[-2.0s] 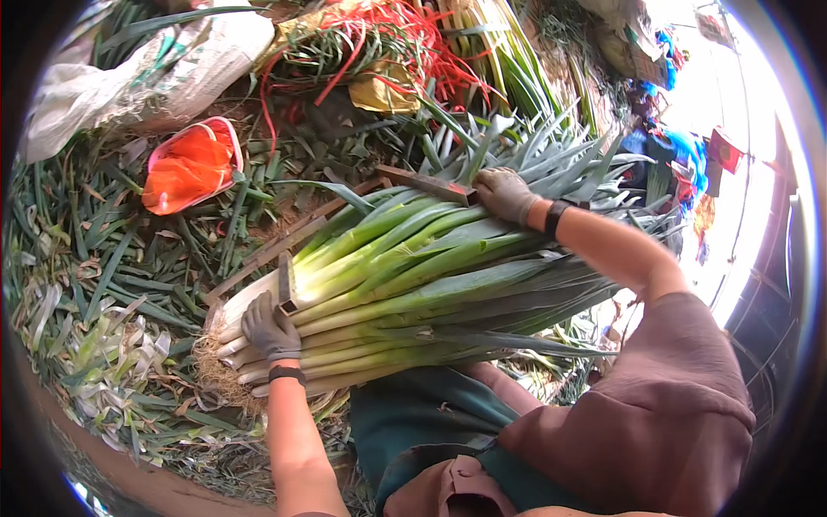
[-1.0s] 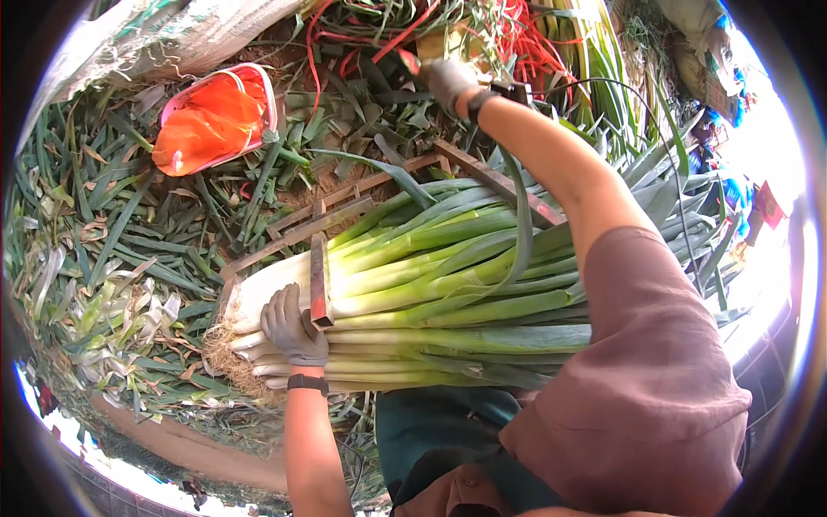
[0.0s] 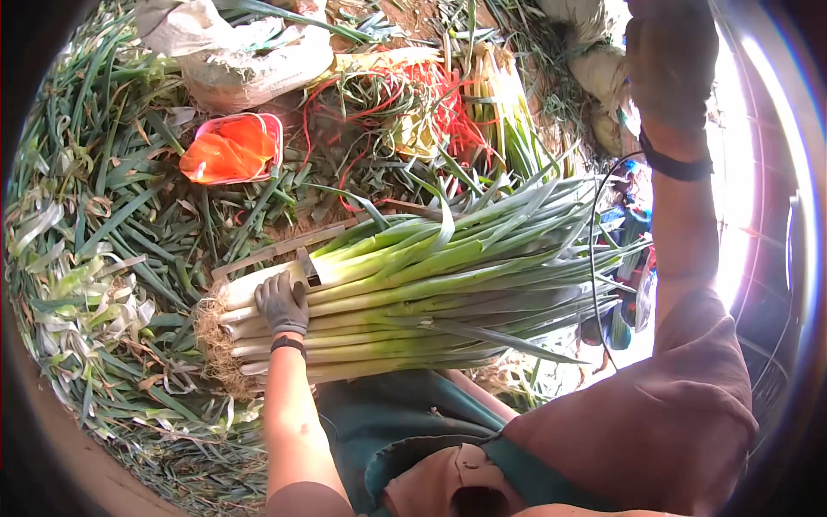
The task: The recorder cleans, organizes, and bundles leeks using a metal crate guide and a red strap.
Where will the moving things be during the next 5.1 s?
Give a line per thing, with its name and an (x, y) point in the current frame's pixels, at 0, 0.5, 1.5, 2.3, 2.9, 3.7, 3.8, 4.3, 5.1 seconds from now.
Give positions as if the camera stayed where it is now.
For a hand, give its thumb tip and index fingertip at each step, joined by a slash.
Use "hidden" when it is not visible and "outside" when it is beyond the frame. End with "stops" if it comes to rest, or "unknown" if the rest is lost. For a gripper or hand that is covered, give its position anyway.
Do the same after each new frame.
flat green tying strip: hidden (295, 136) (242, 265) (294, 250) hidden hidden hidden hidden hidden
left hand: (299, 281)/(286, 270) (312, 273)/(294, 262) (281, 273)/(277, 263) (289, 275)/(275, 257) (292, 291)/(271, 275) (236, 275)/(237, 269) (243, 276)/(244, 269) (263, 340)/(260, 331) (332, 358)/(327, 348)
right hand: outside (353, 151)/(350, 144) (273, 273)/(268, 255) (285, 220)/(284, 216) (264, 246)/(266, 244) (255, 263)/(259, 255) (259, 261)/(262, 254) (271, 245)/(273, 240) (259, 301)/(269, 295)

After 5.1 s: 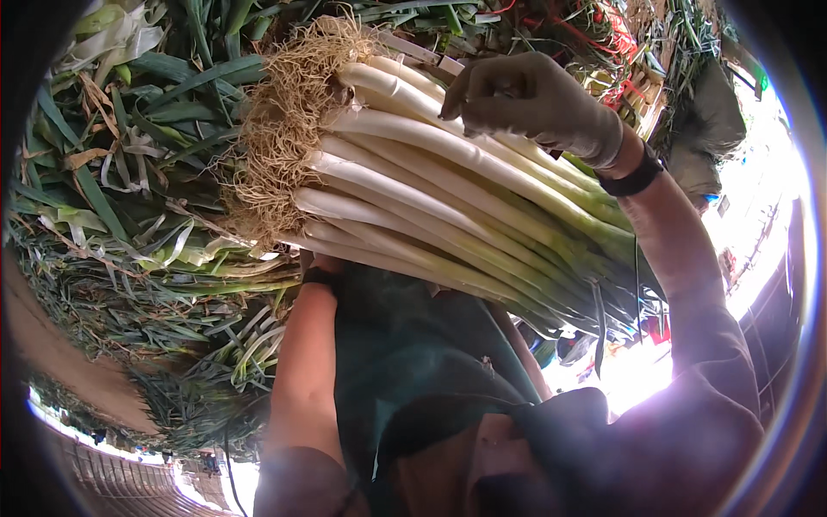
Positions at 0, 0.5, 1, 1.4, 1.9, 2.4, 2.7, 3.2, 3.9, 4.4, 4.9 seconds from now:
flat green tying strip: hidden (480, 86) (404, 177) (329, 280) (408, 100) (305, 198) (331, 310) (366, 31) (344, 126) (334, 200) (335, 161)
left hand: (350, 235)/(347, 219) (332, 211)/(326, 200) (317, 242)/(309, 232) (337, 296)/(345, 310) (375, 154)/(362, 161) (335, 220)/(333, 222) (305, 355)/(321, 372) (384, 59)/(380, 78) (379, 73)/(360, 77) (394, 62)/(370, 72) (386, 69)/(375, 67)
right hand: (474, 109)/(466, 111) (510, 91)/(482, 102) (463, 78)/(458, 65) (410, 136)/(399, 123) (366, 202)/(354, 203) (401, 146)/(390, 106) (464, 43)/(461, 28) (407, 58)/(412, 53) (415, 62)/(430, 65) (421, 54)/(403, 51) (407, 65)/(399, 64)

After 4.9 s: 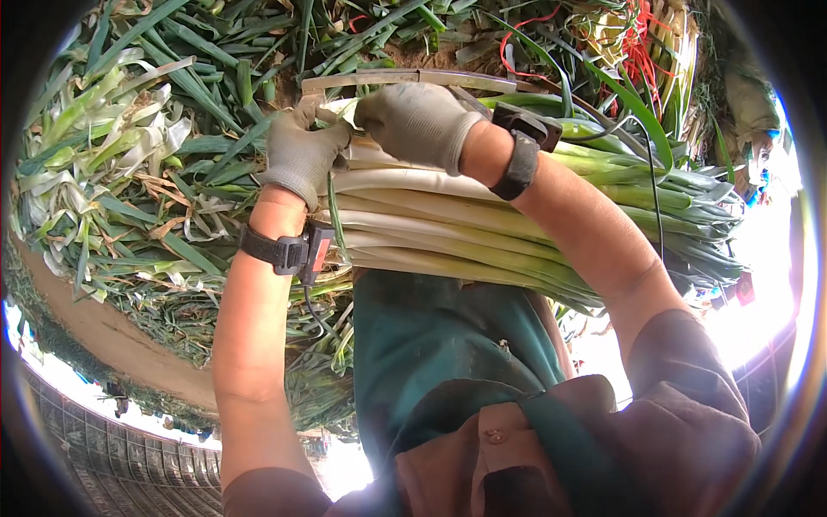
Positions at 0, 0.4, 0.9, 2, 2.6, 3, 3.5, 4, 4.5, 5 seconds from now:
flat green tying strip: (335, 213) (339, 233) (343, 246) hidden (353, 110) hidden hidden hidden hidden hidden
left hand: (352, 126)/(345, 126) (348, 130)/(349, 128) (347, 150)/(336, 154) (352, 118)/(338, 116) (363, 118)/(345, 123) (369, 116)/(353, 120) (356, 114)/(342, 119) (357, 113)/(345, 118) (371, 116)/(354, 118) (370, 114)/(356, 118)
right hand: (363, 120)/(363, 115) (321, 112)/(343, 116) (342, 97)/(348, 100) (345, 107)/(347, 102) (519, 207)/(526, 193) (504, 198)/(512, 195) (498, 232)/(498, 195) (513, 200)/(518, 184) (519, 178)/(538, 180) (514, 225)/(528, 201)

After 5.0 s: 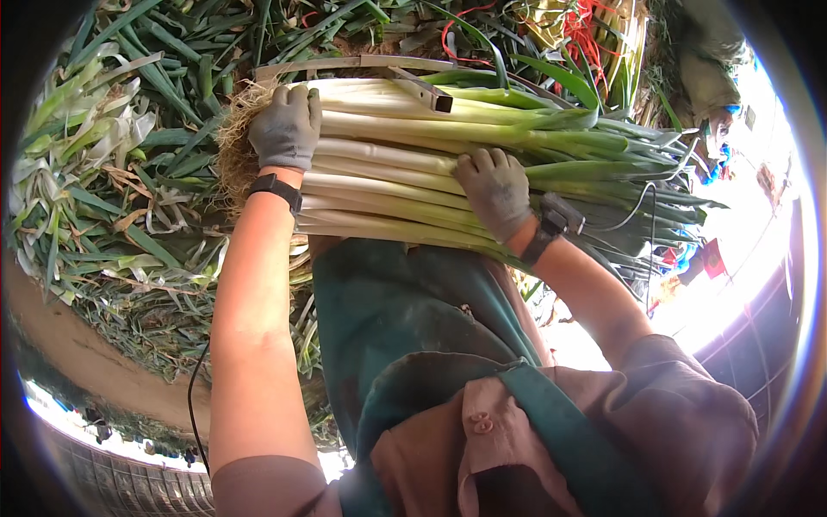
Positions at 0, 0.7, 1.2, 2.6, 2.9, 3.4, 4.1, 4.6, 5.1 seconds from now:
flat green tying strip: hidden hidden (302, 188) (305, 168) stops
left hand: (317, 90)/(304, 95) (317, 90)/(307, 90) (315, 79)/(312, 83) (365, 214)/(345, 198) (356, 321)/(355, 315) (411, 348)/(411, 344) (384, 338)/(388, 331) stops
right hand: (456, 186)/(467, 162) (452, 203)/(459, 149) (456, 197)/(466, 144) (444, 183)/(461, 137) (452, 159)/(467, 112) (479, 128)/(487, 85) (365, 286)/(367, 273) (292, 239)/(292, 215) (284, 245)/(271, 230)

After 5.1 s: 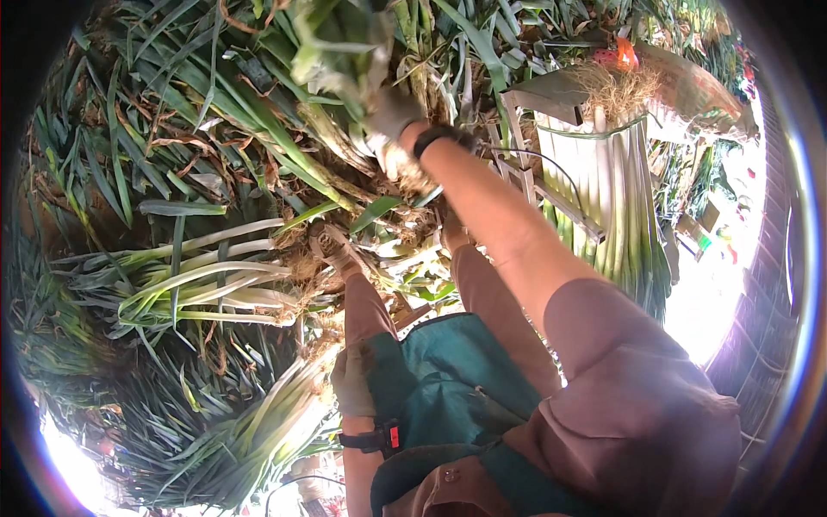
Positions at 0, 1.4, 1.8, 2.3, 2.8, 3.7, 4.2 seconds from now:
single leek: (381, 145) (439, 84) (482, 272) (369, 355) (396, 300) (433, 332) (428, 347)
long outer leek leaf: hidden hidden hidden hidden hidden (416, 279) (487, 273)
left hand: (351, 345)/(362, 340) (364, 316)/(371, 309) (496, 316)/(492, 280) (402, 400)/(402, 370) (385, 279)/(397, 264) (370, 296)/(378, 263) (436, 331)/(430, 319)
right hand: (365, 121)/(370, 95) (452, 143)/(458, 145) (494, 397)/(515, 372) (482, 364)/(478, 351) (491, 378)/(469, 386) (517, 401)/(503, 387) (477, 396)/(479, 359)

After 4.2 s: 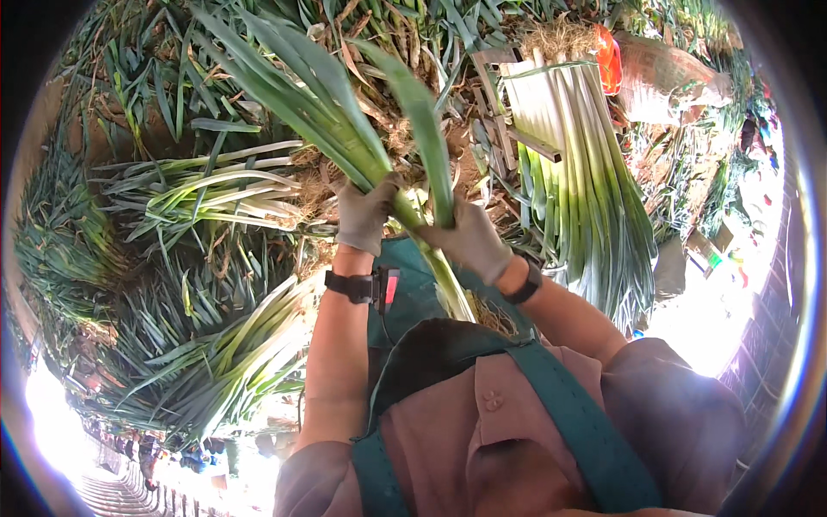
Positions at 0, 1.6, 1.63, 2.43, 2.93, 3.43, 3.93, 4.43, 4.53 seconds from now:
single leek: (382, 184) (190, 465) (186, 464) hidden hidden hidden hidden hidden hidden
left hand: (389, 171)/(388, 169) outside/(153, 465) outside/(162, 482) unknown
right hand: (418, 232)/(428, 213) (373, 398)/(333, 375) (382, 386)/(342, 366) (428, 500)/(426, 416) unknown

